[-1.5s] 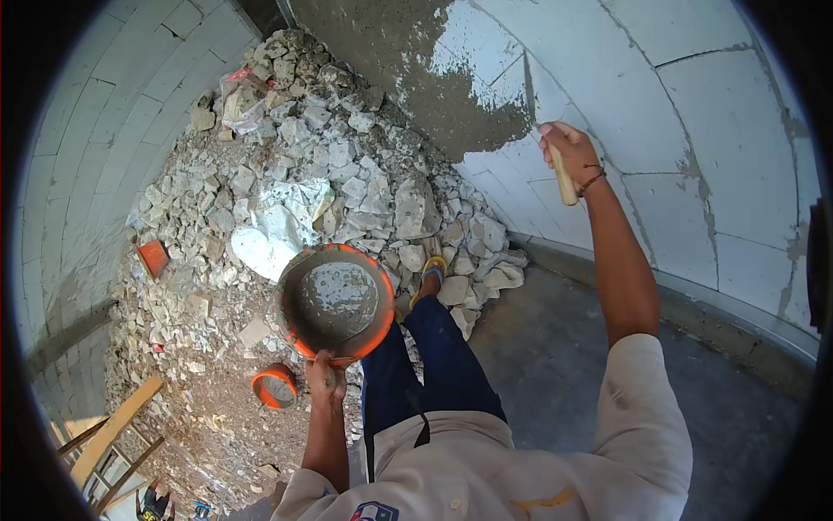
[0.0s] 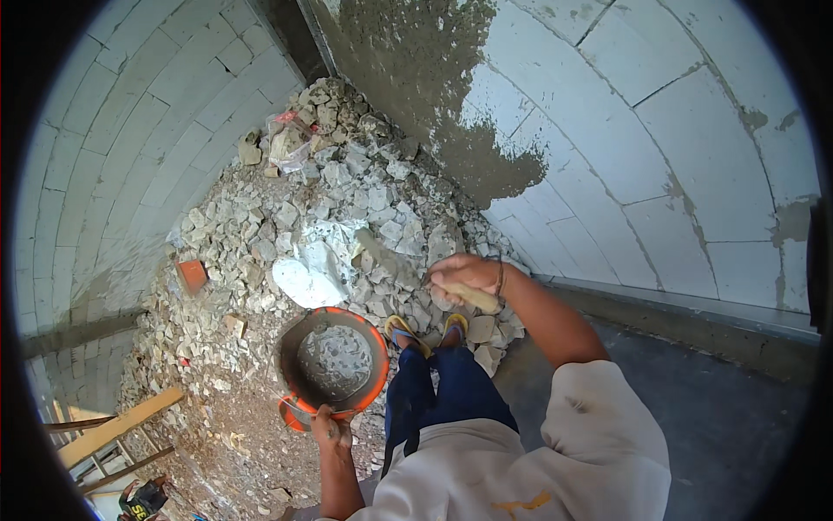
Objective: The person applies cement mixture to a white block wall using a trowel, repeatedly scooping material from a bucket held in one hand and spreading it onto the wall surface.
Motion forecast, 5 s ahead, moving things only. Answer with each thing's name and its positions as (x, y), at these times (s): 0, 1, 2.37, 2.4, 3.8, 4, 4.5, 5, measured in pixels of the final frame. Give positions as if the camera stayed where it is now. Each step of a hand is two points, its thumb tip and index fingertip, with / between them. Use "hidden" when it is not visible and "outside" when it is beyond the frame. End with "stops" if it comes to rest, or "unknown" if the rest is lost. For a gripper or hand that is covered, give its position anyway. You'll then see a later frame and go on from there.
orange bucket of cement: (333, 362) (382, 296) (365, 303) (361, 303) (374, 297) (360, 307) (341, 351) (390, 300)
trowel with wooden handle: (422, 283) (420, 313) (415, 313) (411, 312) (431, 307) (394, 312) (525, 56) (435, 295)
left hand: (331, 401)/(326, 383) (367, 346)/(367, 333) (357, 357)/(350, 337) (355, 357)/(350, 338) (361, 349)/(356, 330) (350, 359)/(348, 340) (336, 391)/(330, 374) (371, 347)/(358, 322)
right hand: (435, 273)/(428, 283) (432, 321)/(441, 308) (423, 322)/(433, 312) (420, 321)/(432, 311) (443, 315)/(452, 304) (410, 327)/(415, 306) (522, 46)/(516, 58) (445, 313)/(452, 302)

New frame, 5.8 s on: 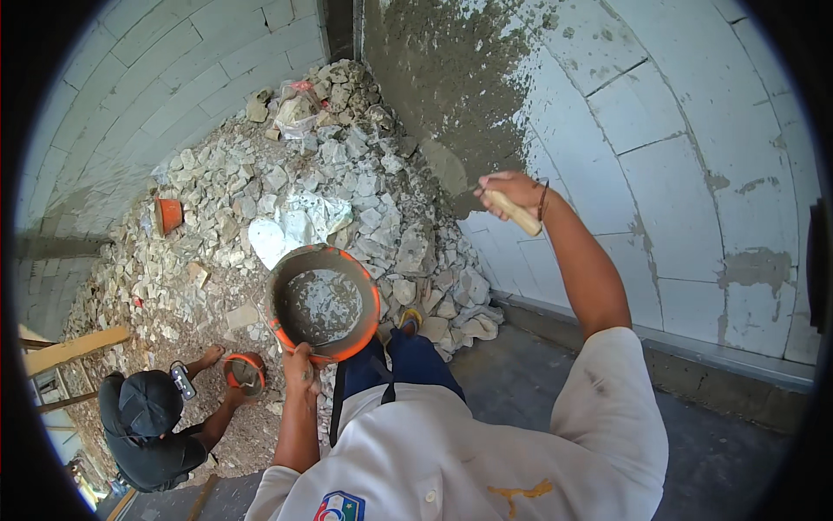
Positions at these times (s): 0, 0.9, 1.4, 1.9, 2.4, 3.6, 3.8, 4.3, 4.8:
orange bucket of cement: (324, 303) (377, 256) (319, 326) (354, 304) (410, 279) (369, 303) (351, 321) (341, 337) (407, 290)
trowel with wooden handle: (474, 190) (416, 273) (405, 328) (497, 245) (445, 290) (404, 298) (377, 316) (484, 212) (431, 292)
left hand: (307, 344)/(304, 327) (348, 295)/(338, 264) (303, 359)/(300, 344) (338, 344)/(327, 320) (398, 315)/(362, 287) (358, 338)/(347, 322) (343, 353)/(339, 341) (334, 365)/(334, 360) (398, 320)/(387, 302)
right hand: (482, 180)/(478, 191) (421, 283)/(433, 275) (417, 322)/(414, 327) (514, 252)/(516, 234) (456, 299)/(461, 286) (413, 308)/(419, 298) (382, 327)/(387, 315) (484, 214)/(481, 218) (444, 297)/(446, 299)

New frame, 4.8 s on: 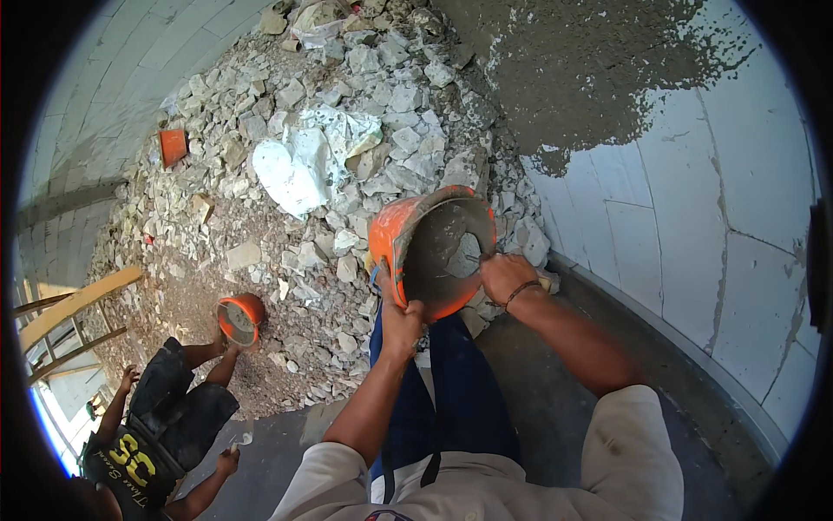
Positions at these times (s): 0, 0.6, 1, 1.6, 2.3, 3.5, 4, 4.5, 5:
orange bucket of cement: (436, 253) (376, 266) (359, 288) (450, 298) (366, 318) (338, 279) (319, 282) (443, 269) (320, 261)
trowel with wooden handle: (472, 258) (395, 284) (611, 177) (499, 321) (622, 194) (361, 354) (758, 192) (495, 334) (351, 395)
left hand: (414, 298)/(402, 267) (359, 305)/(359, 292) (343, 329)/(341, 311) (410, 346)/(406, 317) (343, 360)/(340, 338) (285, 326)/(290, 293) (277, 326)/(278, 281) (343, 312)/(343, 201) (272, 312)/(276, 261)
right hand: (491, 270)/(494, 273) (421, 289)/(425, 277) (614, 185)/(607, 190) (509, 335)/(517, 326) (624, 190)/(618, 199) (392, 378)/(408, 356) (781, 234)/(756, 220) (494, 365)/(515, 350) (391, 419)/(414, 383)

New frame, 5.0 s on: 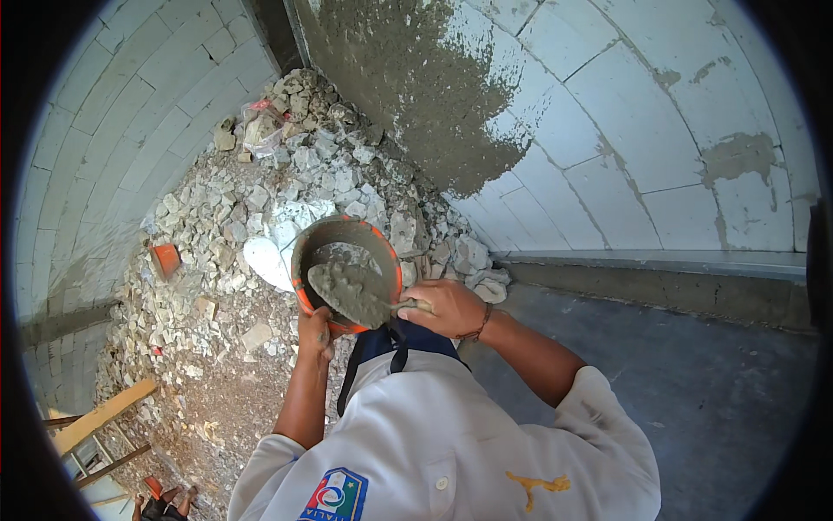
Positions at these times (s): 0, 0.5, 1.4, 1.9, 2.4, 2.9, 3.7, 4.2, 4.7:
orange bucket of cement: (346, 274) (322, 288) (391, 249) (342, 280) (418, 241) (381, 249) (366, 254) (398, 254) (372, 299)
trowel with wooden handle: (387, 307) (551, 76) (440, 268) (581, 101) (438, 272) (427, 284) (477, 247) (444, 271) (435, 353)
left hand: (326, 308)/(319, 283) (305, 319)/(297, 297) (361, 281)/(354, 254) (323, 315)/(312, 286) (383, 268)/(367, 218) (351, 284)/(345, 254) (344, 287)/(325, 240) (373, 288)/(346, 236) (354, 340)/(338, 307)
right hand: (407, 307)/(412, 294) (562, 90)/(557, 96) (455, 283)/(464, 271) (597, 112)/(591, 115) (453, 285)/(458, 277) (454, 293)/(460, 274) (489, 256)/(504, 249) (455, 283)/(463, 270) (475, 342)/(464, 316)

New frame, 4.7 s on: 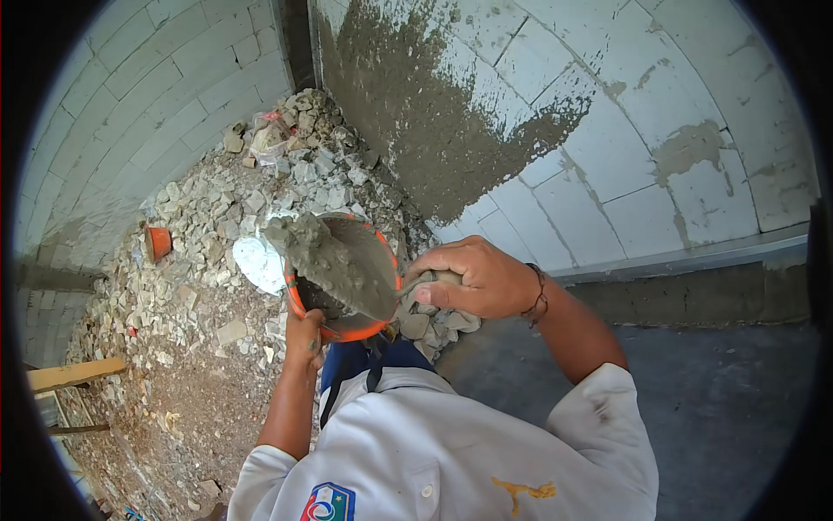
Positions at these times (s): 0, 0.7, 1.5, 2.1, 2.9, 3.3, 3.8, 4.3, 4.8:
orange bucket of cement: (344, 279) (322, 289) (273, 270) (299, 276) (297, 290) (321, 265) (303, 265) (265, 306) (292, 270)
trowel with wooden handle: (388, 297) (427, 249) (313, 284) (334, 277) (440, 99) (356, 295) (339, 270) (422, 168) (363, 252)
left hand: (321, 312)/(312, 283) (304, 323)/(287, 292) (256, 303)/(243, 266) (277, 306)/(275, 286) (275, 321)/(267, 295) (291, 299)/(274, 250) (282, 298)/(271, 273) (250, 338)/(244, 319) (270, 299)/(253, 261)
right hand: (424, 285)/(418, 270) (440, 256)/(449, 242) (318, 293)/(333, 284) (346, 284)/(357, 275) (452, 111)/(468, 108) (369, 303)/(378, 298) (350, 278)/(360, 267) (428, 162)/(433, 175) (376, 259)/(382, 254)

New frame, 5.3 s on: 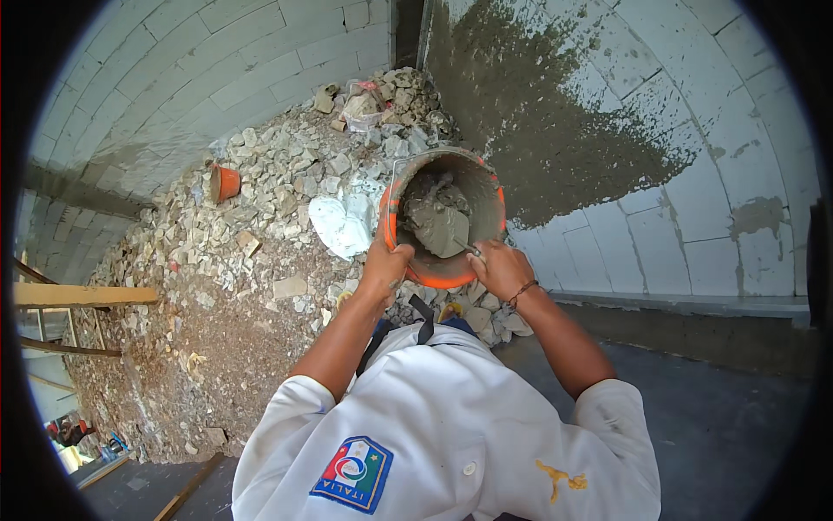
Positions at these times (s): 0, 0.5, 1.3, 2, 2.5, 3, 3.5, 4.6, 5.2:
orange bucket of cement: (444, 218) (366, 260) (397, 232) (411, 222) (351, 254) (433, 224) (470, 227) (353, 297) (384, 287)
trowel with wooden handle: (459, 244) (401, 248) (490, 231) (439, 224) (629, 58) (436, 233) (485, 250) (451, 274) (540, 238)
left hand: (409, 248)/(392, 206) (342, 286)/(333, 263) (369, 255)/(358, 217) (382, 249)/(376, 224) (332, 284)/(323, 261) (406, 246)/(393, 203) (433, 247)/(433, 223) (336, 312)/(337, 306) (372, 301)/(371, 297)
right hand: (472, 254)/(481, 249) (429, 247)/(425, 232) (501, 242)/(507, 237) (452, 233)/(460, 220) (635, 61)/(628, 64) (448, 254)/(447, 250) (492, 262)/(501, 260) (448, 282)/(454, 282) (540, 244)/(542, 245)

